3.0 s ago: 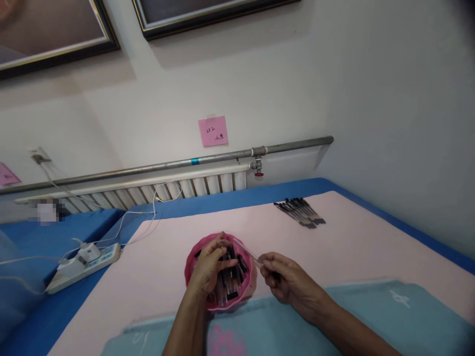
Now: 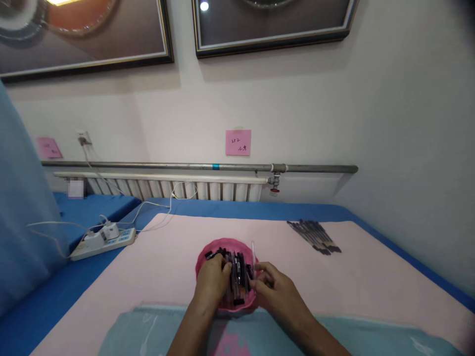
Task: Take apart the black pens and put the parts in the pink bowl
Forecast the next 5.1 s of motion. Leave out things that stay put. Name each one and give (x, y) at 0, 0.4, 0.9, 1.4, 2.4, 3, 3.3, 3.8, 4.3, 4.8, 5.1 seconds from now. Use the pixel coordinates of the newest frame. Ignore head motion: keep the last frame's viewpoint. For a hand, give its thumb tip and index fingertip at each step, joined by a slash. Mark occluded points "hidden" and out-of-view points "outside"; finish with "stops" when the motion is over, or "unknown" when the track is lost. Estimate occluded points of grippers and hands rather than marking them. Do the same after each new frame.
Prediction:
black pen with clear barrel: hidden hidden hidden hidden hidden (299, 231) (302, 238) (244, 283) (262, 284) (254, 288) (255, 293)
left hand: (228, 261)/(228, 266) (216, 254)/(219, 256) (213, 256)/(218, 256) (220, 267)/(227, 264) (221, 274)/(225, 271) (228, 264)/(230, 265) (233, 261)/(235, 261) (218, 240)/(218, 251) (223, 250)/(224, 249) (238, 250)/(237, 257) (239, 250)/(238, 257)
right hand: (251, 281)/(251, 272) (267, 281)/(267, 281) (269, 280)/(268, 284) (267, 282)/(266, 289) (267, 284)/(264, 293) (312, 243)/(307, 242) (306, 243)/(306, 249) (263, 303)/(264, 308) (268, 292)/(267, 297) (263, 307)/(263, 304) (264, 292)/(258, 307)

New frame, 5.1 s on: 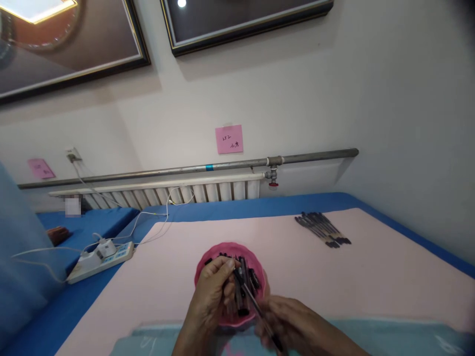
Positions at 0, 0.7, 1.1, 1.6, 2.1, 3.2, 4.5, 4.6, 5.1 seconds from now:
black pen with clear barrel: (257, 306) (261, 302) (264, 310) (264, 297) (276, 290) (276, 285) (279, 275) (278, 274) (283, 278)
thin black ink refill: hidden hidden hidden (227, 272) (232, 245) hidden hidden hidden hidden
left hand: (235, 258)/(237, 265) (239, 259)/(240, 268) (242, 262)/(242, 272) (207, 248)/(206, 256) (225, 256)/(222, 257) (230, 274)/(220, 284) (219, 270)/(222, 272) (219, 269)/(222, 272) (276, 299)/(271, 312)
right hand: (265, 305)/(262, 320) (263, 304)/(266, 318) (266, 298)/(267, 321) (269, 303)/(273, 310) (276, 288)/(282, 302) (280, 287)/(285, 295) (280, 274)/(276, 283) (279, 273)/(277, 285) (277, 277)/(283, 290)

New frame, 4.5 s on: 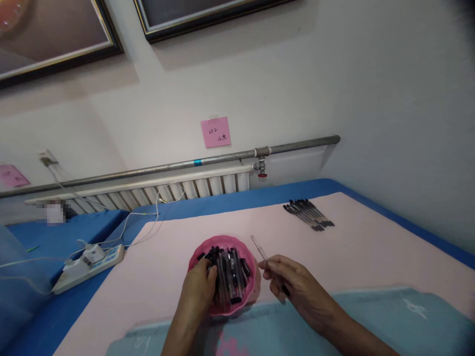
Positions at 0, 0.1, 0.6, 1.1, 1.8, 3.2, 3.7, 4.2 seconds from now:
bunch of black pens: (309, 214) (309, 214) (309, 214) (309, 214) (309, 214) (307, 210) (284, 242) (287, 256)
black pen with clear barrel: (267, 262) (267, 262) (271, 265) (271, 271) (261, 272) hidden hidden hidden
left hand: (212, 264)/(214, 266) (211, 263)/(215, 266) (266, 286)/(261, 298) (272, 284)/(264, 298) (251, 277)/(257, 295) unknown
right hand: (268, 261)/(266, 270) (267, 260)/(266, 272) (266, 265)/(272, 276) (269, 265)/(272, 275) (261, 264)/(262, 270) (303, 218)/(305, 211) (288, 253)/(283, 244) (269, 269)/(260, 268)

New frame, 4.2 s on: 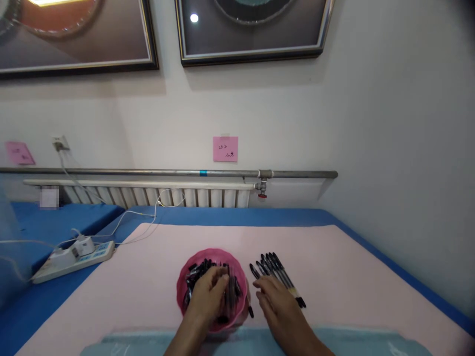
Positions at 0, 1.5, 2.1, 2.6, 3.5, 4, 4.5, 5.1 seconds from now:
black pen with clear barrel: (248, 303) (250, 302) (243, 311) (246, 311) (248, 313) (251, 316) (253, 308) (241, 303)
right hand: (260, 291)/(250, 288) (260, 317)/(253, 314) (251, 332)/(254, 327) (252, 311)/(253, 322) (251, 311)/(253, 322) (249, 320)/(251, 325) (250, 304)/(253, 319) (244, 310)/(249, 321)

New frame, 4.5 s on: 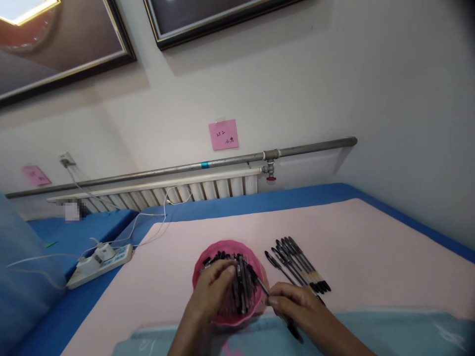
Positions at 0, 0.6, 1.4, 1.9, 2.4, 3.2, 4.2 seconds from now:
black pen with clear barrel: (272, 299) (259, 294) (276, 297) (274, 291) (273, 284) (283, 277) (283, 285)
left hand: (235, 265)/(236, 265) (245, 261)/(236, 280) (205, 249)/(207, 258) (225, 258)/(226, 264) (226, 262)/(220, 278) (275, 289)/(282, 318) (269, 282)/(286, 320)
right hand: (268, 296)/(272, 310) (262, 302)/(269, 312) (270, 298)/(274, 311) (270, 290)/(270, 305) (270, 283)/(277, 298) (279, 276)/(281, 284) (283, 275)/(285, 282)

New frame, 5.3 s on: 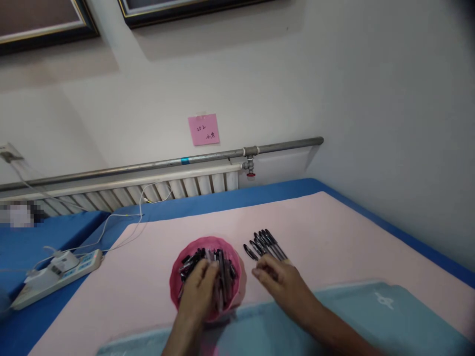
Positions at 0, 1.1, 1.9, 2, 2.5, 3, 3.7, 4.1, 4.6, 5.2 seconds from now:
black pen with clear barrel: hidden (251, 300) (251, 290) (252, 289) (245, 303) (242, 298) (243, 301) (242, 304) (237, 307) (241, 302)
right hand: (256, 274)/(260, 282) (259, 305)/(252, 306) (258, 295)/(251, 294) (258, 294)/(251, 294) (255, 312)/(250, 311) (249, 309)/(248, 308) (245, 309)/(252, 312) (246, 309)/(247, 317) (240, 313)/(239, 325) (241, 312)/(244, 317)

